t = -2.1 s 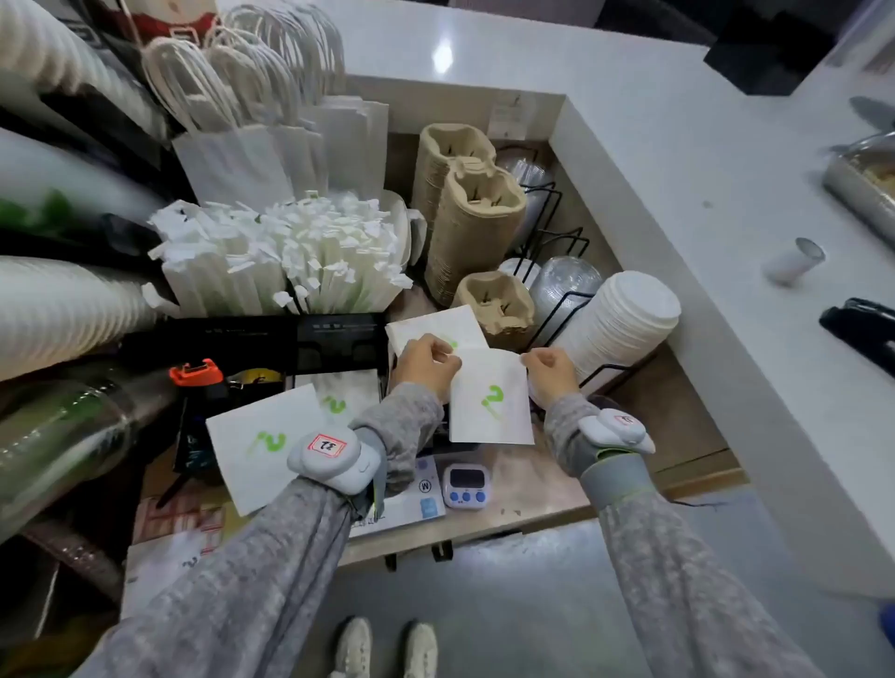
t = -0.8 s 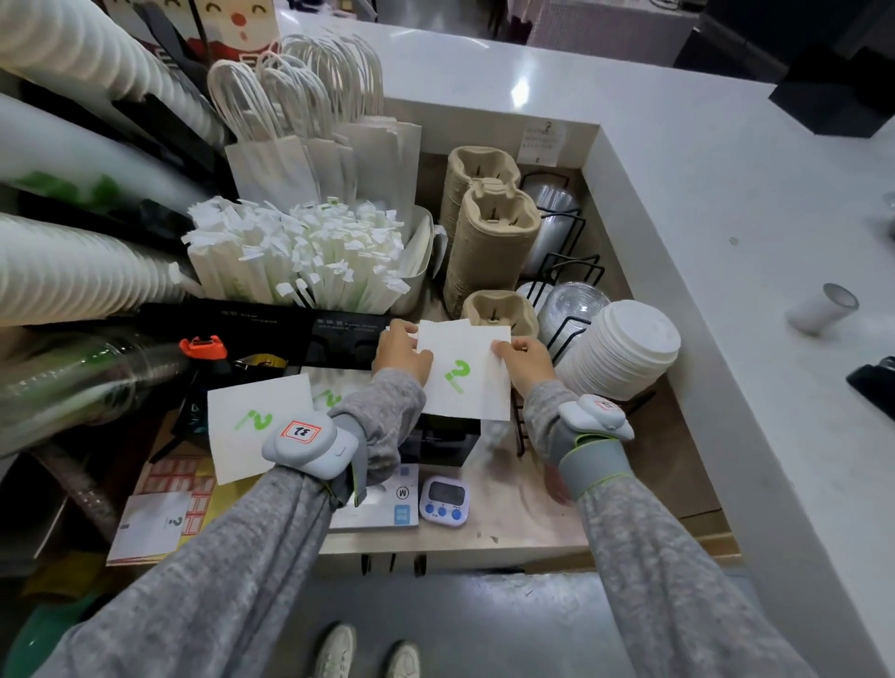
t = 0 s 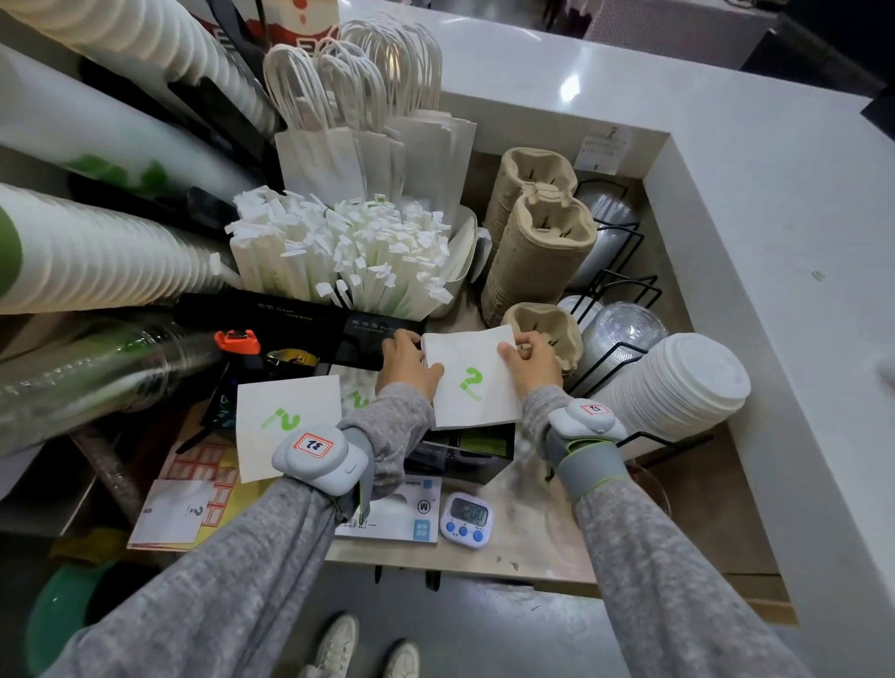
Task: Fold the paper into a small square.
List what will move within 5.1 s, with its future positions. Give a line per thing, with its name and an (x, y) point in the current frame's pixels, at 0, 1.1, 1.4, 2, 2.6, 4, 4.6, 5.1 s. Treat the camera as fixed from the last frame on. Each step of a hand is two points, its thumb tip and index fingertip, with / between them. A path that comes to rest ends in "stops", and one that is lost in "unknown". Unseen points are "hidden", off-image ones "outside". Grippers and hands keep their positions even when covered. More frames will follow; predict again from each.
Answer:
white paper napkin with green 2: (471, 377) (475, 384) (479, 385) (479, 373) (483, 378) (466, 376) (439, 360) (325, 380)
left hand: (438, 364)/(416, 342) (453, 366)/(430, 351) (454, 370)/(447, 351) (452, 372)/(450, 338) (461, 335)/(447, 367) (461, 379)/(443, 349) (429, 336)/(410, 318) (290, 348)/(272, 352)
right hand: (502, 343)/(506, 345) (513, 345)/(505, 364) (529, 323)/(519, 340) (527, 332)/(511, 340) (529, 344)/(515, 359) (517, 349)/(507, 362) (502, 298)/(489, 309) (345, 335)/(360, 341)

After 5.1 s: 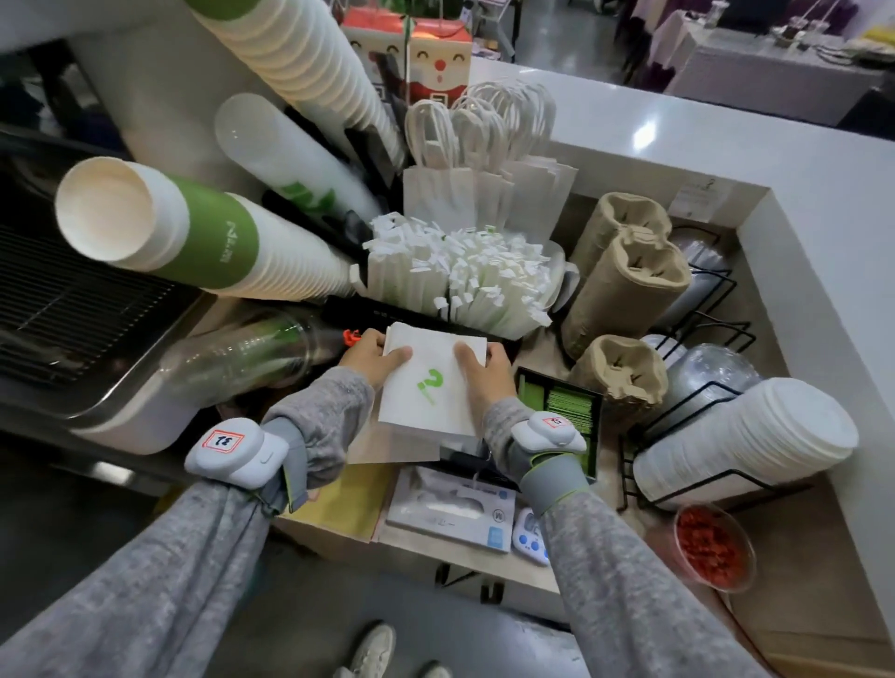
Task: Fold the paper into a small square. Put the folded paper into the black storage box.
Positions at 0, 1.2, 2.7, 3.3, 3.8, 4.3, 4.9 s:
white paper napkin with green 2: (432, 382) (398, 415) (491, 378) (542, 372) (546, 378) (527, 370) (486, 365)
left hand: (409, 350)/(391, 351) (360, 393)/(351, 385) (463, 372)/(440, 342) (506, 368)/(507, 343) (526, 384)/(514, 345) (522, 350)/(501, 327) (469, 338)/(440, 330)
right hand: (455, 344)/(464, 351) (420, 375)/(436, 381) (518, 353)/(519, 357) (585, 343)/(581, 351) (587, 354)/(592, 356) (586, 323)/(573, 332) (498, 364)/(525, 341)

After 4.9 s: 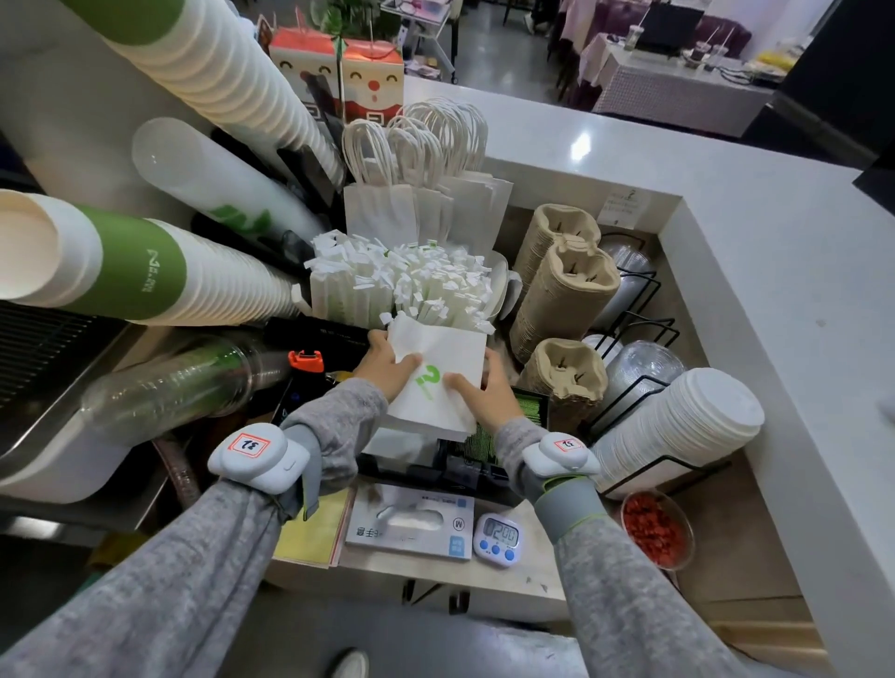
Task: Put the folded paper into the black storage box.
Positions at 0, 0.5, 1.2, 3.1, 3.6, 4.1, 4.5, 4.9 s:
white paper napkin with green 2: (435, 377) (428, 387) (424, 394) (408, 400) (410, 401) (408, 405) stops
left hand: (417, 352)/(388, 345) (417, 377)/(400, 319) (409, 451)/(426, 369) (405, 447)/(409, 392) (403, 429)/(407, 385) (396, 423)/(405, 389) (399, 439)/(402, 406) (395, 437)/(405, 405)
right hand: (446, 375)/(471, 351) (431, 384)/(460, 355) (431, 393)/(453, 372) (415, 433)/(422, 397) (417, 431)/(418, 400) (419, 432)/(416, 407) (418, 428)/(416, 409) (418, 426)/(420, 413)

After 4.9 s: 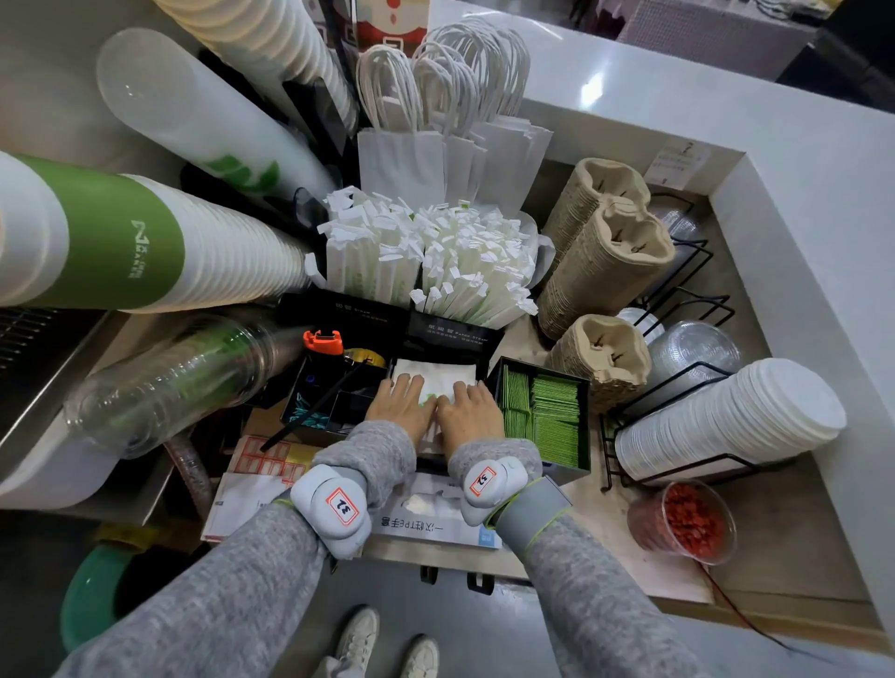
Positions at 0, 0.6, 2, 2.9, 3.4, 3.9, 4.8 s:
left hand: (422, 424)/(430, 388) (423, 422)/(433, 376) (430, 427)/(438, 378) (428, 421)/(425, 372) (410, 440)/(411, 370) (408, 441)/(407, 378) (402, 435)/(396, 390)
right hand: (447, 414)/(447, 397) (454, 412)/(447, 388) (441, 406)/(451, 385) (438, 433)/(433, 378) (409, 437)/(401, 385) (427, 429)/(406, 386) (403, 472)/(428, 443)

